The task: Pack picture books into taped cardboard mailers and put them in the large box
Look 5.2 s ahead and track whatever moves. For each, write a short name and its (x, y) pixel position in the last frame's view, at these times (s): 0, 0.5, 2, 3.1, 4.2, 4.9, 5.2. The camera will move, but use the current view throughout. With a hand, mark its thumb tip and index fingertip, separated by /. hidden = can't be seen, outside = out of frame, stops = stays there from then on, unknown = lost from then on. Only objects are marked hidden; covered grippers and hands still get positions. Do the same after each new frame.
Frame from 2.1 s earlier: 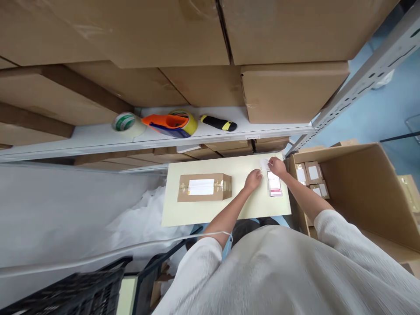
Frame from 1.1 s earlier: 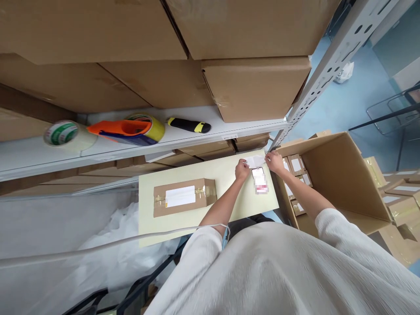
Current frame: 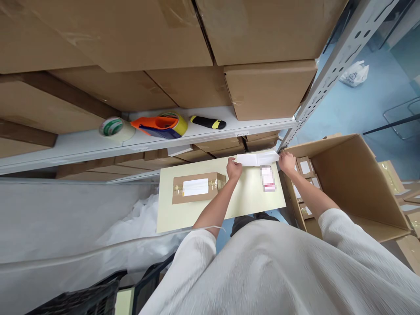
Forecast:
taped cardboard mailer: (198, 187) (198, 187) (200, 194) (200, 192) (200, 192) (219, 192) (252, 195)
white shipping label: (247, 160) (232, 164) (179, 197) (185, 197) (188, 198) (212, 199) (249, 203)
left hand: (239, 166)/(236, 159) (235, 167)/(231, 159) (177, 194)/(176, 186) (181, 199)/(187, 190) (191, 208)/(184, 185) (211, 208)/(207, 187) (242, 211)/(240, 189)
right hand: (281, 157)/(280, 157) (280, 160)/(279, 155) (197, 188)/(200, 185) (206, 190)/(206, 182) (203, 204)/(210, 185) (230, 207)/(232, 190) (262, 213)/(265, 196)

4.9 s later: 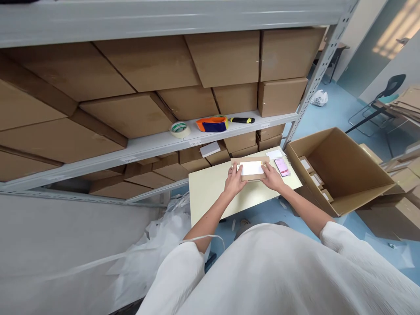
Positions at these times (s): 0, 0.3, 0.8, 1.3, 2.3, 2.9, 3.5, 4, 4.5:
taped cardboard mailer: (251, 169) (275, 163) (331, 161) (336, 167) (324, 163) (313, 159) stops
white shipping label: (251, 168) (275, 162) (330, 161) (336, 168) (324, 163) (313, 159) stops
left hand: (247, 182)/(243, 165) (273, 176)/(269, 159) (323, 165)/(329, 153) (326, 165)/(334, 157) (314, 165)/(316, 160) (307, 168)/(309, 166) (310, 167)/(311, 165) (319, 162)/(322, 159) (322, 167)/(327, 163)
right hand: (261, 179)/(260, 166) (288, 175)/(287, 162) (338, 176)/(352, 160) (337, 180)/(354, 163) (323, 168)/(332, 165) (312, 165)/(318, 162) (317, 170)/(316, 167) (336, 169)/(332, 167) (335, 172)/(331, 169)

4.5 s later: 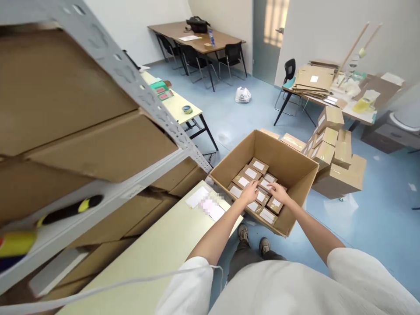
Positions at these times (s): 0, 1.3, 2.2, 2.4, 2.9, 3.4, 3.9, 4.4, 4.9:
left hand: (256, 191)/(260, 181) outside unknown
right hand: (270, 189)/(266, 186) outside unknown

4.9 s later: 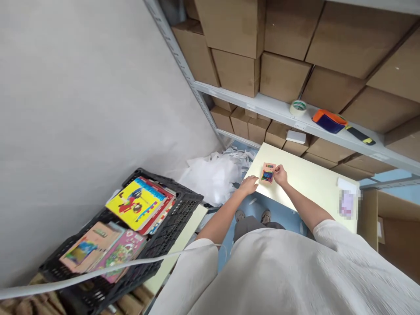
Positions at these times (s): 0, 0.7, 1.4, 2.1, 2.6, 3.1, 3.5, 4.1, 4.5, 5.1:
small peach picture book: (268, 172) (274, 175) (277, 174) (265, 168) (273, 171) (268, 167) (265, 166) (263, 156) (263, 152) (264, 152)
left hand: (257, 184)/(259, 179) (265, 180)/(270, 178) (269, 178)/(274, 175) (259, 169)/(262, 165) (265, 178)/(270, 172) (259, 162)/(262, 161) (254, 175)/(262, 172) (257, 168)/(261, 161) (256, 164)/(261, 158) (257, 162)/(262, 157)
right hand: (274, 171)/(277, 171) (281, 180)/(281, 178) (279, 176)/(280, 175) (271, 175)/(270, 173) (277, 175)/(279, 174) (273, 169)/(271, 170) (265, 179)/(263, 174) (265, 174)/(264, 164) (263, 173)/(264, 160) (265, 170)/(268, 161)

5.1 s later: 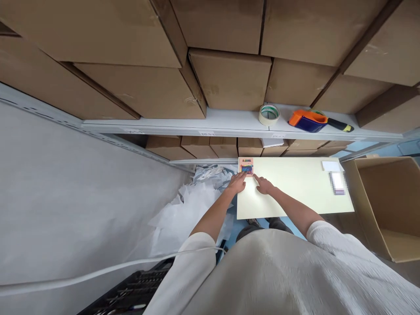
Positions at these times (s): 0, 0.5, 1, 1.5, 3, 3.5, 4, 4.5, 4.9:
black and yellow utility knife: (339, 125) (339, 125) (333, 123) (345, 136) (328, 189) stops
orange and blue tape dispenser: (308, 121) (308, 121) (308, 121) (308, 121) (308, 121) (306, 119) (312, 124) (324, 166) (316, 182)
left hand: (244, 182)/(247, 173) (267, 180)/(271, 172) (292, 181)/(293, 173) (299, 184)/(298, 178) (290, 187)/(291, 182) (274, 184)/(276, 178) (277, 186)/(279, 181) (287, 192)/(290, 188) (287, 198)/(289, 194)
right hand: (258, 187)/(255, 174) (307, 171)/(301, 165) (339, 129)/(338, 124) (348, 145)/(347, 139) (329, 158)/(324, 154) (317, 126)/(313, 118) (322, 134)/(319, 130) (328, 174)/(326, 173) (318, 189)/(316, 187)

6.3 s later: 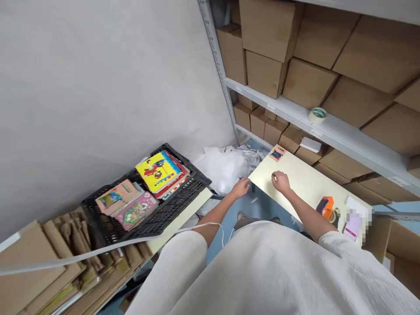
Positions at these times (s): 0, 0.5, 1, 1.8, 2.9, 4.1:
white foam wrapping sheet: hidden (221, 165) (221, 165) (220, 163) (254, 147) (277, 184)
left hand: (248, 186)/(252, 181) (232, 182)/(235, 176) (232, 172)/(232, 170) (234, 164)/(232, 162) (248, 159)/(252, 155) (267, 180)/(273, 175)
right hand: (274, 177)/(272, 177) (244, 174)/(243, 173) (241, 167)/(240, 167) (236, 170)/(238, 161) (281, 165)/(277, 156) (283, 191)/(285, 184)

